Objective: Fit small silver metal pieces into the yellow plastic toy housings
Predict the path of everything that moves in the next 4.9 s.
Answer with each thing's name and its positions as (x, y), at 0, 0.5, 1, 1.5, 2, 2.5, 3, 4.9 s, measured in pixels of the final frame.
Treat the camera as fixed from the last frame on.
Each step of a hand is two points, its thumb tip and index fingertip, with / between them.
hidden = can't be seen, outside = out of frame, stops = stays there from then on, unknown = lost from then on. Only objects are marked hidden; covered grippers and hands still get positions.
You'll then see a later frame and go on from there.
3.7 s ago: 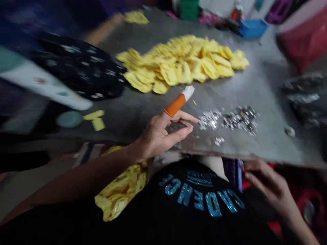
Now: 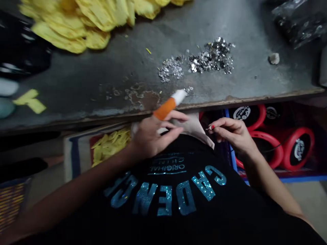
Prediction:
small red piece: (211, 127) (186, 131) (177, 128) (184, 129) (183, 130) (172, 124) (174, 123) hidden
white tape strip: (179, 97) (190, 105) (162, 94) (171, 99) (169, 99) (161, 101) (160, 99) (140, 95)
left hand: (182, 129)/(186, 120) (183, 132)/(187, 128) (177, 128)/(174, 125) (179, 131)/(180, 123) (177, 131)/(180, 122) (163, 118)/(170, 118) (165, 120)/(172, 121) (137, 103)/(148, 108)
right hand: (214, 128)/(210, 127) (187, 133)/(186, 132) (187, 132)/(181, 132) (189, 129)/(190, 135) (184, 131)/(185, 133) (208, 129)/(211, 132) (179, 129)/(180, 126) unknown

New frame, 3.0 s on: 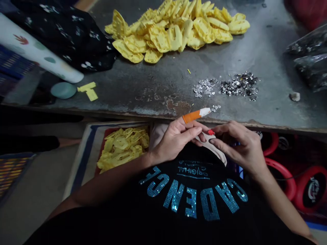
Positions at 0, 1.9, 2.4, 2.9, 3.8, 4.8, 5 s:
white tape strip: (205, 112) (196, 107) (183, 88) (143, 61) (122, 62) (129, 75) (136, 73)
left hand: (206, 129)/(209, 131) (193, 112)/(196, 117) (185, 96)/(184, 94) (138, 56)/(150, 68) (126, 76)/(107, 46) (131, 83)/(118, 57) (132, 81)/(130, 67)

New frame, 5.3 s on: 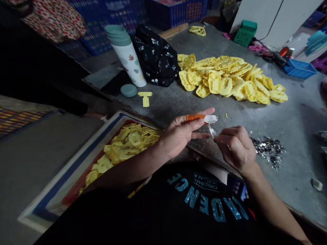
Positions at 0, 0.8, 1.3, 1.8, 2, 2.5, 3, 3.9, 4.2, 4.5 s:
white tape strip: (211, 122) (230, 125) (238, 139) (214, 133) (210, 131) (211, 136) (215, 139) (215, 133) (214, 136) (214, 139)
left hand: (208, 122)/(212, 118) (211, 133)/(212, 130) (213, 124)/(215, 125) (209, 130)/(212, 125) (212, 134)/(215, 127) (211, 137)/(213, 133) (214, 139)/(215, 136) (211, 143)/(223, 132) (210, 145)/(220, 137) (207, 145)/(220, 140)
right hand: (218, 138)/(214, 139) (258, 124)/(259, 125) (268, 156)/(274, 159) (246, 139)/(253, 133) (213, 140)/(215, 136) (215, 140)/(214, 140) (220, 142)/(220, 143) (212, 138)/(214, 138) (214, 140)/(215, 144) (215, 142)/(218, 147)

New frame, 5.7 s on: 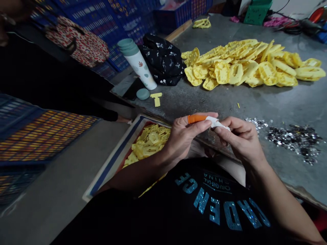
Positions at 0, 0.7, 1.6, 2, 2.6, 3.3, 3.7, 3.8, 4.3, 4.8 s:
white tape strip: (216, 123) (217, 126) (219, 125) (209, 123) (209, 115) (207, 114) (210, 118) (211, 117) (213, 120) (218, 125)
left hand: (214, 119)/(215, 116) (216, 122)/(217, 117) (208, 129)/(211, 125) (210, 129)/(211, 127) (208, 116)/(211, 114) (208, 116)/(210, 111) (209, 114)/(211, 104) (210, 115)/(213, 105) (212, 115)/(215, 116) (213, 123)/(214, 123)
right hand: (212, 131)/(217, 136) (215, 135)/(214, 127) (221, 135)/(222, 137) (209, 114)/(215, 125) (209, 125)/(204, 134) (203, 126)/(208, 132) (206, 130)/(211, 139) (208, 128)/(212, 137) (205, 134)/(214, 146) (231, 123)/(232, 131)

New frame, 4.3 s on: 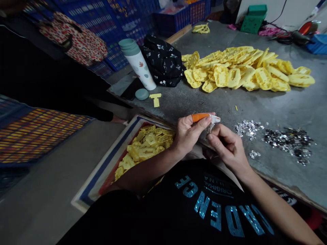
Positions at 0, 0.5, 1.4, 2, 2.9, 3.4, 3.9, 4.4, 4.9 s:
white tape strip: (214, 120) (219, 126) (217, 126) (218, 128) (221, 132) (221, 127) (227, 138) (226, 142) (223, 131)
left hand: (213, 116)/(216, 117) (214, 124)/(215, 123) (212, 123)/(213, 118) (220, 131)/(222, 125) (223, 126)/(219, 126) (221, 120)/(224, 127) (215, 124)/(221, 128) (214, 137)/(217, 131) (211, 136)/(206, 120)
right hand: (207, 135)/(215, 146) (231, 124)/(232, 132) (240, 153)/(237, 148) (215, 141)/(221, 132) (217, 141)/(223, 144) (224, 138)/(228, 139) (236, 149)/(234, 146) (230, 159)/(233, 146) (219, 144)/(220, 139)

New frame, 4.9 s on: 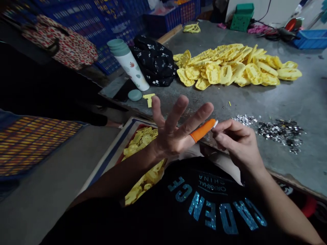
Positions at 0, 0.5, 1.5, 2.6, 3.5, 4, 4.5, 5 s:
white tape strip: (216, 125) (214, 126) (210, 112) (211, 124) (216, 126) (206, 112) (206, 131) (211, 137)
right hand: (212, 136)/(213, 133) (209, 131)/(213, 132) (212, 129)/(214, 128) (214, 124)/(217, 129) (219, 124)/(222, 129) (239, 125)/(240, 123) (207, 139)/(207, 137) (212, 137)/(216, 143)

